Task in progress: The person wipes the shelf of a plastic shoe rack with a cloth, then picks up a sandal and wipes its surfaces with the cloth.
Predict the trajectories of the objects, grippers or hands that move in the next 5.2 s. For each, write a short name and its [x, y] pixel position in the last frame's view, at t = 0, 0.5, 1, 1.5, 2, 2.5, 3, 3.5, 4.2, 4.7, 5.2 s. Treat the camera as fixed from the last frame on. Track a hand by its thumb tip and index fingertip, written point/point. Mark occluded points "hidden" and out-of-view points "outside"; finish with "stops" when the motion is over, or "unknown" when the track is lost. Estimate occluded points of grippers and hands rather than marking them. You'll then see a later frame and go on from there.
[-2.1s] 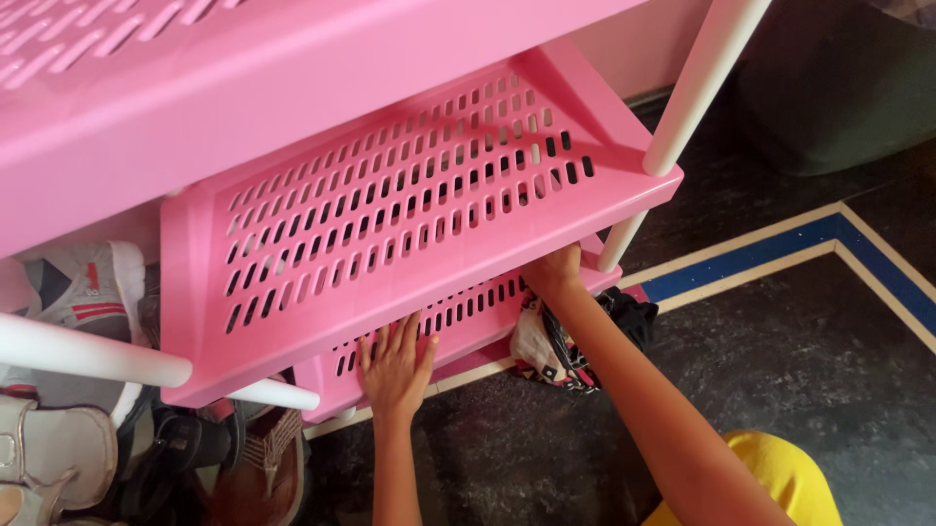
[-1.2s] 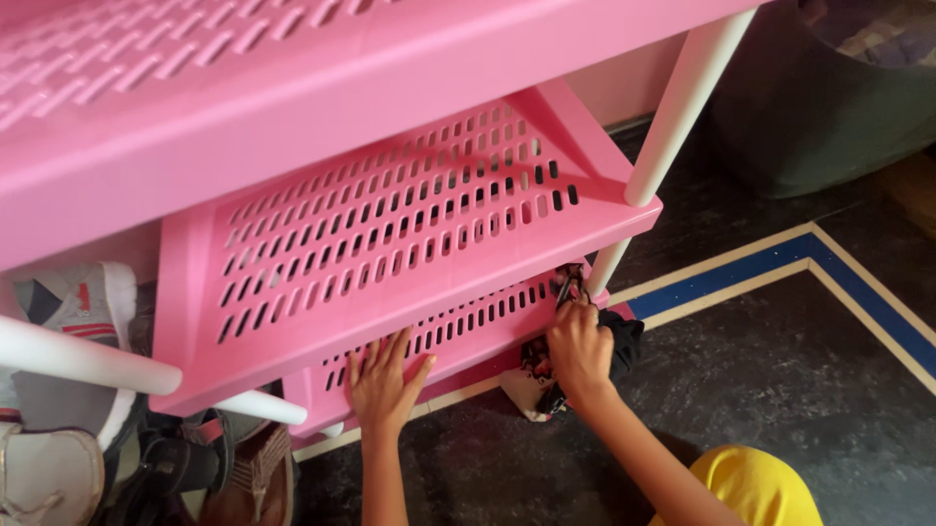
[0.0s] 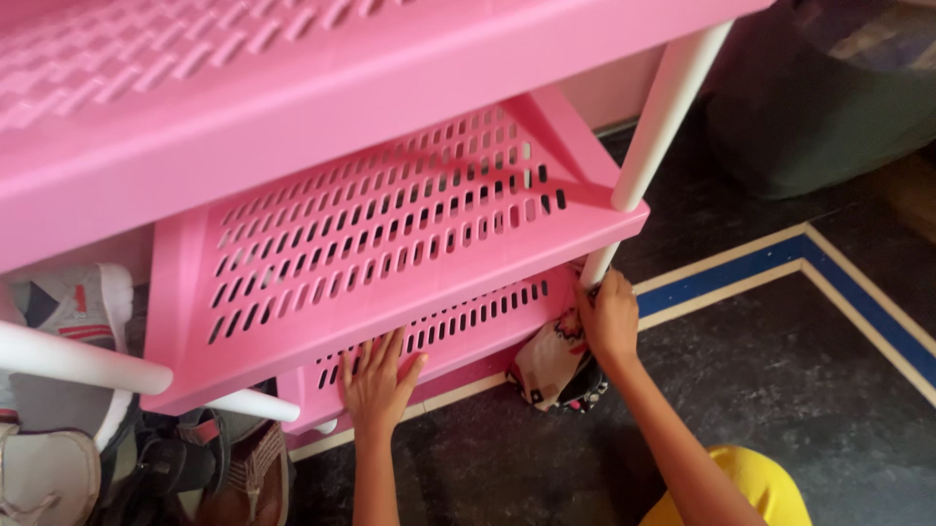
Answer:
patterned black, cream and pink cloth: [562, 365] [594, 336] [563, 295] [504, 296] [458, 406] [522, 345] [523, 345] [449, 385] [536, 336] [523, 364] [454, 350]
left hand: [424, 359]/[396, 326] [412, 351]/[393, 328] [345, 320]/[308, 297] [340, 319]/[300, 300] [337, 324]/[296, 303] [340, 321]/[299, 305] [344, 321]/[301, 307] [344, 322]/[303, 308] [350, 320]/[300, 303] [327, 317]/[309, 302] [323, 312]/[291, 303]
right hand: [579, 286]/[599, 277] [616, 234]/[631, 208] [478, 163]/[487, 158] [352, 258]/[368, 256] [391, 333]/[422, 340] [478, 187]/[484, 169] [442, 242]/[449, 223] [356, 325]/[338, 285] [550, 252]/[520, 216] [470, 283]/[447, 247] [359, 365]/[333, 338]

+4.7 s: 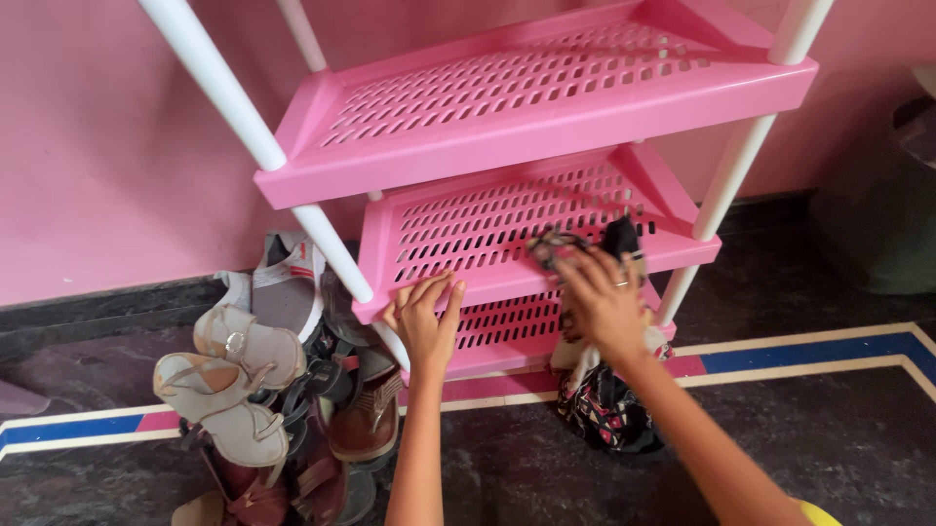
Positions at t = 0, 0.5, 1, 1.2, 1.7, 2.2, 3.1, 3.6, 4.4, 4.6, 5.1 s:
patterned black, cream and pink cloth: [600, 358] [546, 339] [551, 355] [580, 357] [584, 334] [541, 352] [506, 363] [577, 362] [558, 382] [561, 389] [559, 406]
left hand: [466, 287]/[454, 277] [465, 282]/[443, 274] [480, 311]/[469, 299] [528, 309]/[526, 303] [535, 304]/[546, 264] [492, 311]/[512, 277] [455, 341]/[418, 301] [527, 336]/[521, 295] [476, 341]/[479, 332] [477, 353]/[486, 337] [509, 369]/[497, 361]
right hand: [569, 289]/[557, 256] [474, 333]/[461, 308] [552, 314]/[498, 302] [569, 315]/[529, 276] [609, 302]/[586, 269] [551, 321]/[549, 272] [515, 327]/[472, 304] [607, 339]/[579, 295] [645, 347]/[651, 330] [627, 357]/[636, 334] [612, 407]/[626, 386]

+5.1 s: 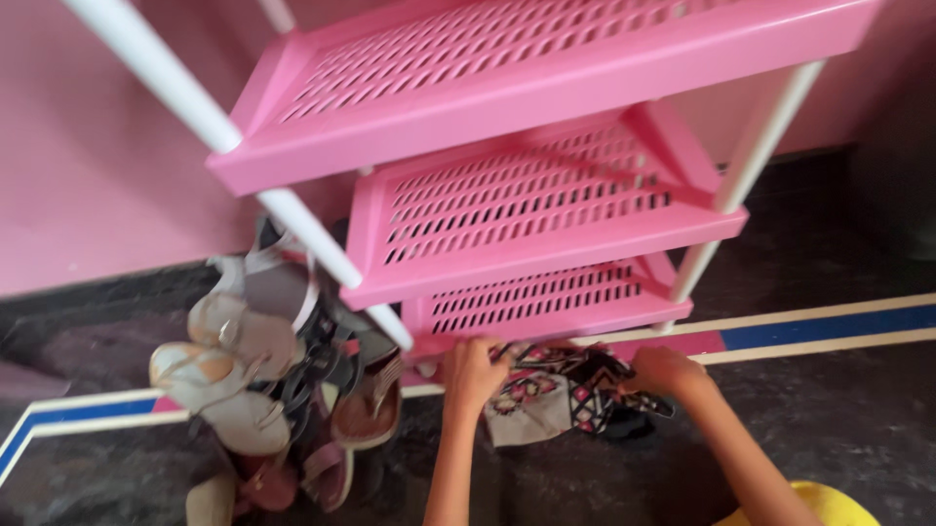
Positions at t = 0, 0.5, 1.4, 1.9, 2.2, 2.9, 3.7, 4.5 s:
patterned black, cream and pink cloth: [563, 392] [542, 388] [565, 396] [571, 409] [570, 407] [595, 415] [594, 416] [581, 417]
grey-beige sandal with a round buckle: [243, 335] [243, 335] [243, 335] [251, 323] [314, 338] [482, 377] [465, 375] [486, 369]
left hand: [509, 354]/[497, 346] [456, 343]/[457, 332] [269, 364]/[232, 354] [269, 336]/[254, 341] [301, 335]/[303, 352] [450, 373]/[456, 367] [478, 368]/[467, 336] [484, 396]/[473, 382]
right hand: [620, 392]/[637, 369] [579, 368]/[576, 365] [611, 359]/[604, 318] [631, 390]/[630, 342] [631, 395]/[630, 346] [669, 422]/[668, 374] [663, 429]/[664, 385] [607, 442]/[612, 404]

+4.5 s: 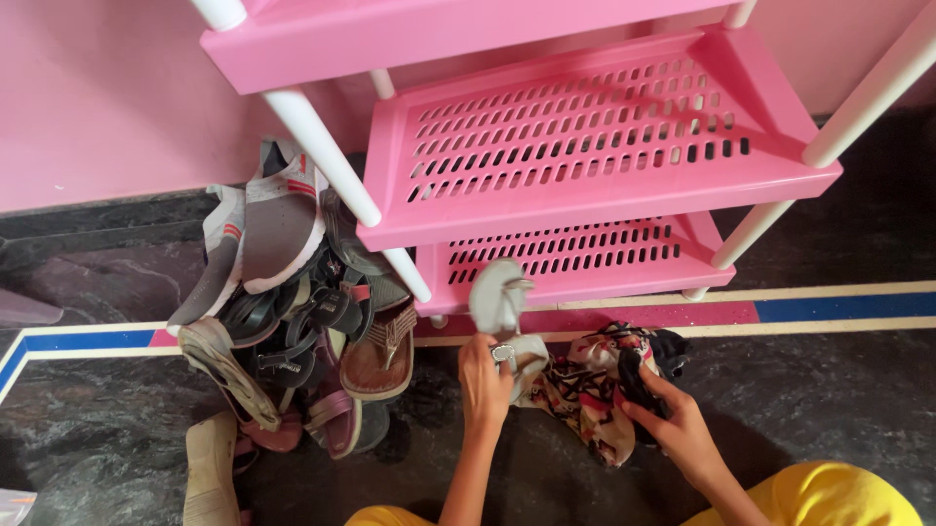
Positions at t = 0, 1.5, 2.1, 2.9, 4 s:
patterned black, cream and pink cloth: [603, 383] [632, 370] [643, 367] [636, 353] [649, 365]
grey-beige sandal with a round buckle: [507, 329] [543, 314] [561, 305] [568, 292] [571, 295]
left hand: [503, 356]/[493, 341] [535, 328]/[536, 321] [551, 321]/[547, 299] [559, 307]/[565, 299] [558, 299]/[563, 278]
right hand: [629, 410]/[636, 371] [580, 383]/[566, 338] [599, 376]/[580, 338] [609, 350]/[588, 309] [630, 376]/[607, 322]

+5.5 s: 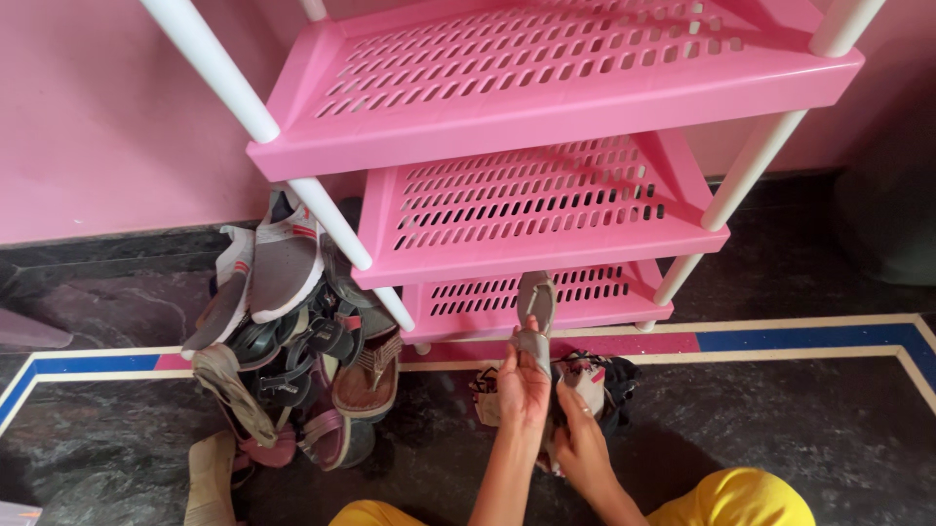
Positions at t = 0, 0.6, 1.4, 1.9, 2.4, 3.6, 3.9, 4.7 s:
left hand: [507, 343]/[520, 325] [527, 338]/[531, 318] [558, 366]/[555, 336] [561, 367]/[561, 360] [545, 373]/[545, 369] [547, 370]/[542, 366] [547, 369]/[548, 366] [512, 351]/[515, 337]
right hand: [565, 431]/[561, 386] [581, 416]/[576, 374] [555, 392]/[538, 370] [566, 369]/[545, 337] [565, 370]/[547, 343] [554, 387]/[528, 358] [573, 378]/[554, 344] [569, 403]/[554, 358]

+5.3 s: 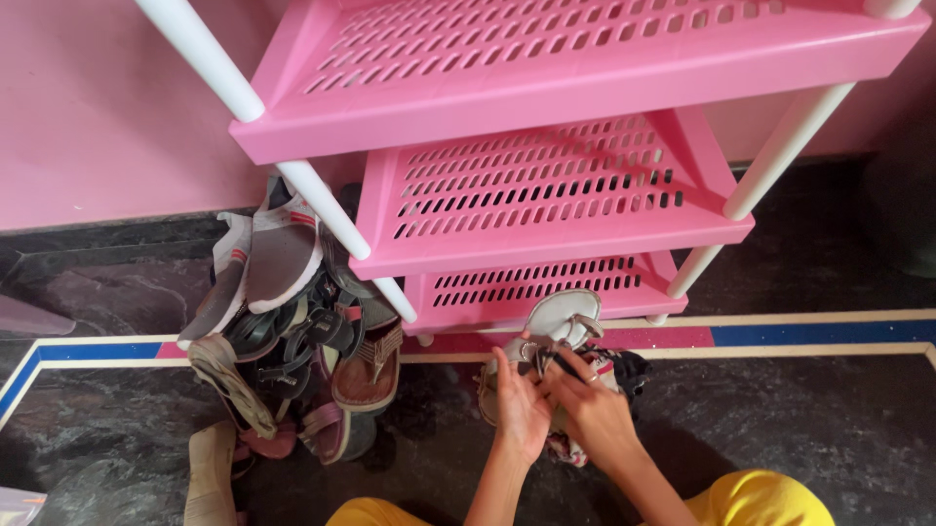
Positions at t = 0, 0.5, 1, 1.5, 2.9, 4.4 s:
patterned black, cream and pink cloth: [597, 387] [584, 398] [595, 392] [595, 390] [583, 403] [584, 414]
grey-beige sandal with a round buckle: [544, 343] [544, 351] [547, 349] [541, 349] [533, 355] [526, 367]
left hand: [493, 349]/[534, 337] [493, 354]/[530, 335] [504, 349]/[563, 354] [496, 354]/[537, 341] [526, 355]/[521, 339] [533, 373]/[512, 352]
right hand: [565, 406]/[549, 375] [587, 375]/[565, 342] [566, 388]/[546, 362] [575, 403]/[550, 373] [606, 373]/[608, 340] [560, 384]/[550, 368]

